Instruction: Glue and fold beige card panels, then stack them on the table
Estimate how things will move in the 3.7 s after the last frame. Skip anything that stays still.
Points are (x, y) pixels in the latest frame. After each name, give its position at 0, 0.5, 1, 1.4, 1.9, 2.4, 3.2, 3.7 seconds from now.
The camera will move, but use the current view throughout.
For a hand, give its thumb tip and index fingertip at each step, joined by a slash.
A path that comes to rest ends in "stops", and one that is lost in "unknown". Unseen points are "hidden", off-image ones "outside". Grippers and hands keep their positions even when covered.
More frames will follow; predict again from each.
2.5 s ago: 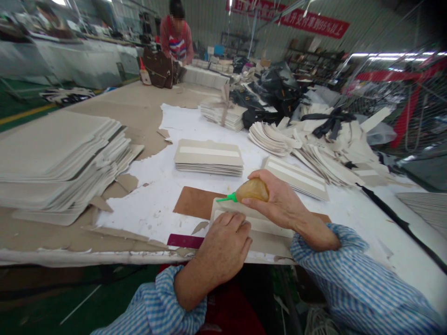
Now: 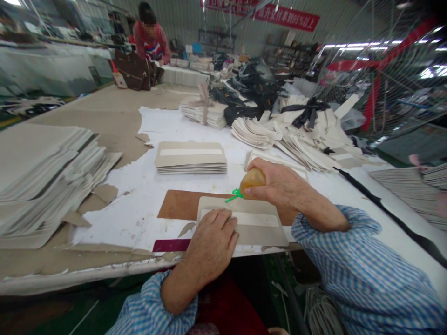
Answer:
glue squeeze bottle with green nozzle: (251, 182) (277, 185) (307, 189) (326, 193) (327, 195) (361, 192) (404, 192) (385, 201)
right hand: (247, 190)/(249, 176) (266, 191)/(272, 183) (289, 195)/(295, 187) (305, 197)/(312, 189) (303, 199)/(309, 190) (325, 185)/(317, 183) (395, 195)/(392, 196) (366, 204)/(379, 207)

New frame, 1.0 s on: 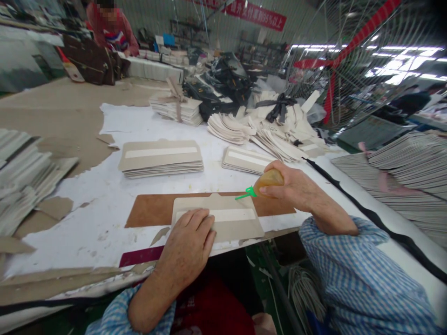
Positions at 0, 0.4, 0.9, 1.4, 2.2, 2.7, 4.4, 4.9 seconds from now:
glue squeeze bottle with green nozzle: (267, 182) (284, 185) (284, 186) (297, 183) (344, 178) (334, 186) hidden hidden
right hand: (261, 188)/(266, 180) (276, 189)/(282, 181) (274, 191)/(280, 182) (291, 176)/(286, 175) (348, 178)/(346, 179) (328, 189)/(338, 190) (290, 149)/(292, 153) (279, 160)/(283, 163)

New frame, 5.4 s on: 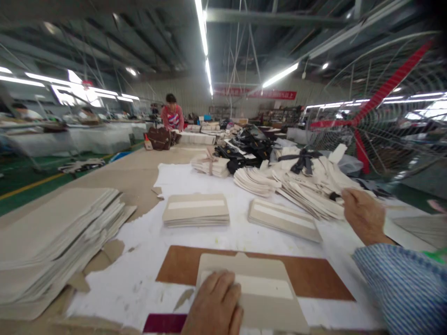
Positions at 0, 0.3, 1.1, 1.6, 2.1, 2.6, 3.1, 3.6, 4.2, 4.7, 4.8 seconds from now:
beige card panel with tab: (248, 291) (249, 290) (249, 290) (249, 290) (249, 290) (247, 288) (244, 286) (247, 282) (248, 278) (249, 281) (249, 283)
narrow cream strip: hidden (295, 231) (251, 298) (250, 286) (247, 269) (244, 265) (243, 266) (245, 265) stops
left hand: (237, 309)/(244, 290) (229, 300)/(222, 267) (214, 277)/(211, 277) (215, 276)/(213, 277) (207, 266)/(203, 277) (203, 261)/(203, 271) (204, 264)/(201, 264) (203, 263)/(204, 263) (203, 259)/(202, 262) stops
right hand: (343, 195)/(338, 198) (314, 239)/(315, 249) (295, 300)/(293, 317) (290, 289)/(289, 299) (284, 267)/(288, 274) (276, 265)/(283, 265) (279, 266)/(284, 267) (278, 265)/(283, 264) (278, 265)/(284, 266) (283, 260)/(285, 266) (301, 249)/(300, 254)

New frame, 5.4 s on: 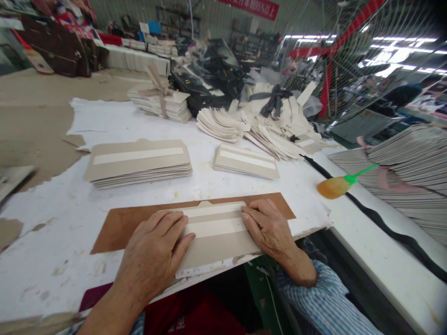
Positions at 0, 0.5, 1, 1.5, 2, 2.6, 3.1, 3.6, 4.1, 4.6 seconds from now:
beige card panel with tab: (212, 234) (211, 232) (212, 232) (209, 233) (209, 233) (207, 239) (206, 245) (230, 228) (247, 158) (244, 159)
narrow cream strip: (208, 210) (209, 210) (209, 209) (206, 211) (205, 212) (204, 220) (201, 224) (229, 201) (250, 148) (246, 150)
left hand: (188, 232)/(189, 221) (186, 231)/(186, 220) (185, 230)/(186, 220) (186, 229)/(187, 220) (183, 227)/(182, 222) (160, 249)/(161, 225) (151, 244)/(135, 219) (167, 240)/(144, 207) (181, 232)/(176, 212) (184, 237)/(186, 221)
right hand: (246, 213)/(240, 211) (244, 215)/(238, 211) (243, 215)/(238, 211) (231, 221)/(227, 210) (231, 217)/(228, 209) (248, 231)/(245, 213) (254, 213)/(256, 201) (271, 182)/(261, 180) (272, 147)/(270, 150) (268, 150)/(273, 151)

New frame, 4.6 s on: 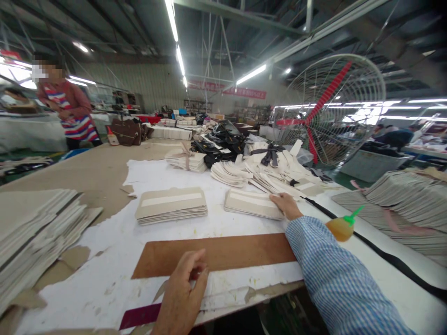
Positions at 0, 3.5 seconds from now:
beige card panel with tab: (253, 201) (251, 211)
beige card panel with tab: (172, 200) (220, 268)
left hand: (205, 267)/(206, 254) (227, 332)/(232, 326)
right hand: (273, 193)/(278, 194) (250, 295)/(240, 289)

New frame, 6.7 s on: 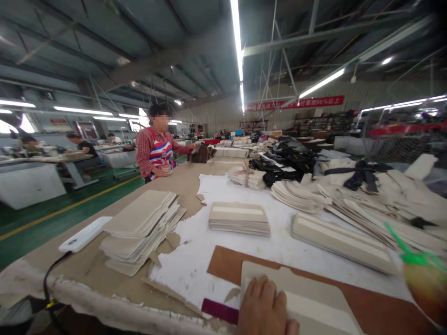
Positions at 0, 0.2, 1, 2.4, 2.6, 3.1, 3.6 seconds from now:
glue squeeze bottle with green nozzle: hidden (380, 286) (287, 257) (271, 242) (272, 242) (275, 243) (288, 244)
left hand: (288, 308)/(280, 295) (291, 315)/(285, 296) stops

